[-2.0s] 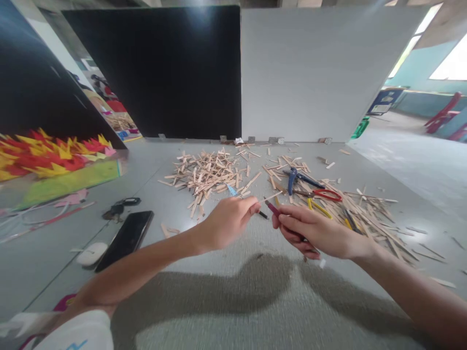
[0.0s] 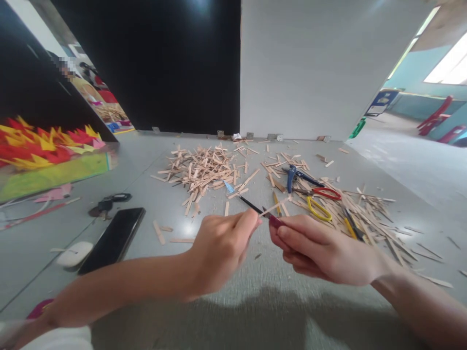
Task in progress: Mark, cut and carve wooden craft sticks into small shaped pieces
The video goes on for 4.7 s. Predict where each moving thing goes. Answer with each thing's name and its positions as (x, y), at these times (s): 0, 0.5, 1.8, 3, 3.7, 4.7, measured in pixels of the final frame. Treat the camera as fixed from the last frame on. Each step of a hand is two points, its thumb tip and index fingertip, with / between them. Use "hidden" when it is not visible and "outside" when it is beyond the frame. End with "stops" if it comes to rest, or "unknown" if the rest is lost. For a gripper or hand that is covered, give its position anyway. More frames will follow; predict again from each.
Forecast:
wooden craft stick: (273, 207) (277, 217) (275, 206) (270, 208) (273, 189) (274, 193)
magenta craft knife: (283, 228) (286, 232) (314, 266) (285, 252) (293, 228) (271, 233)
left hand: (250, 218)/(249, 242) (249, 227)/(252, 250) (260, 210)/(253, 237) (259, 217)/(250, 237) (262, 206)/(258, 217) (253, 210)/(256, 228)
right hand: (268, 228)/(285, 254) (277, 232)/(295, 257) (279, 240)/(263, 238) (263, 253)/(267, 252) (281, 218)/(274, 237) (254, 240)/(252, 238)

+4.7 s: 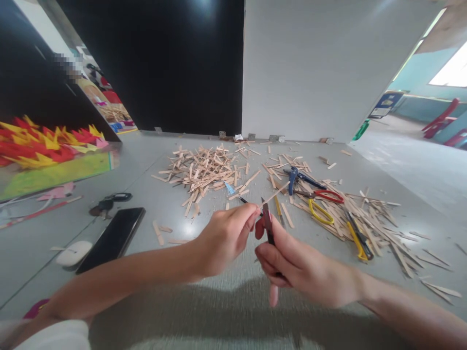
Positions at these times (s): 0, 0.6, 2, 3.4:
magenta craft knife: (271, 237) (269, 240) (274, 232) (287, 241)
left hand: (253, 213)/(256, 231) (251, 212)/(256, 230) (247, 209)/(253, 225) (263, 210)/(253, 233)
right hand: (254, 244)/(252, 242) (253, 245)/(253, 242) (255, 238)/(257, 241) (268, 248)/(254, 232)

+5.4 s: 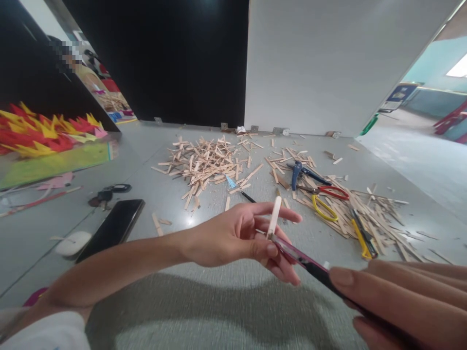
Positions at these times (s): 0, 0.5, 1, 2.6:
wooden craft stick: (274, 217) (278, 230) (278, 233) (243, 262)
left hand: (290, 250)/(303, 222) (288, 267)/(311, 237) (292, 259)/(277, 247) (259, 272)/(250, 295)

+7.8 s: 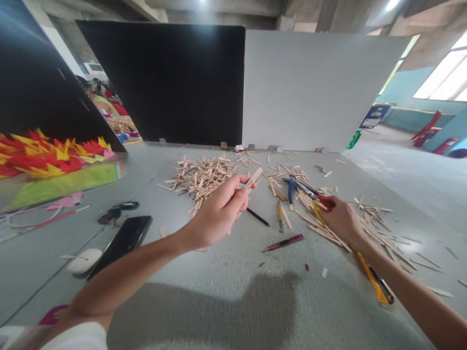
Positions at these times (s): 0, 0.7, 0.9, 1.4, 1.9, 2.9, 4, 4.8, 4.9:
wooden craft stick: (252, 181) (270, 201) (281, 211) (285, 223) (289, 227) (290, 233) (294, 235) stops
scissors with red and yellow handles: hidden (285, 255) (286, 255) (286, 258) (287, 259) (287, 261) (291, 266) stops
left hand: (250, 188)/(254, 195) (267, 208)/(264, 226) (273, 216)/(269, 235) (278, 227)/(271, 249) (281, 232)/(275, 256) (279, 235)/(279, 261) (281, 240)/(274, 261) stops

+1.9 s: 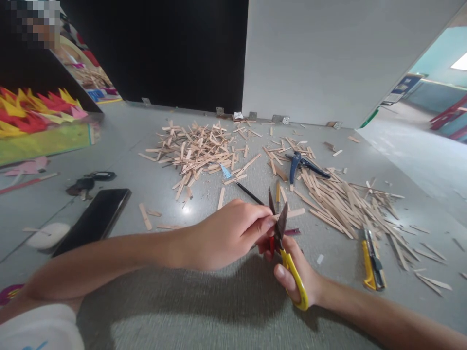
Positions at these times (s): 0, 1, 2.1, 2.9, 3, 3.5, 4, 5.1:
wooden craft stick: (289, 215) (290, 221) (295, 225) (295, 226) (294, 224) (294, 218) stops
scissors with red and yellow handles: (282, 249) (282, 251) (285, 256) stops
left hand: (278, 220)/(268, 247) (275, 223)/(272, 253) (278, 229)/(266, 253) (275, 230)/(266, 253) (274, 227)/(265, 251) (280, 226)/(270, 253) stops
right hand: (276, 271)/(259, 248) (277, 275)/(259, 252) (272, 259)/(272, 266) (269, 256)/(273, 266) (271, 256)/(273, 265) (286, 265)/(268, 260) (278, 264)/(280, 280) (274, 256)/(279, 271)

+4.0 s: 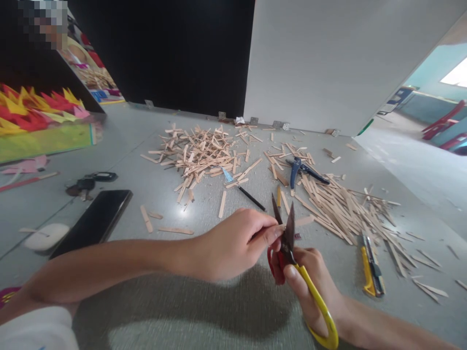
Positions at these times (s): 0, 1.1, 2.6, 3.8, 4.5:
wooden craft stick: (298, 223) (296, 224) (305, 231) (308, 247) (307, 238)
scissors with red and yellow handles: (292, 262) (291, 260) (299, 266) (300, 275) (299, 269)
left hand: (288, 229)/(274, 256) (285, 228)/(277, 258) (288, 237)/(281, 266) (302, 261)/(286, 282) (295, 247)/(285, 276)
right hand: (282, 268)/(282, 285) (278, 261)/(281, 276) (310, 313)/(274, 268) (301, 301)/(279, 281) (297, 289)/(279, 277)

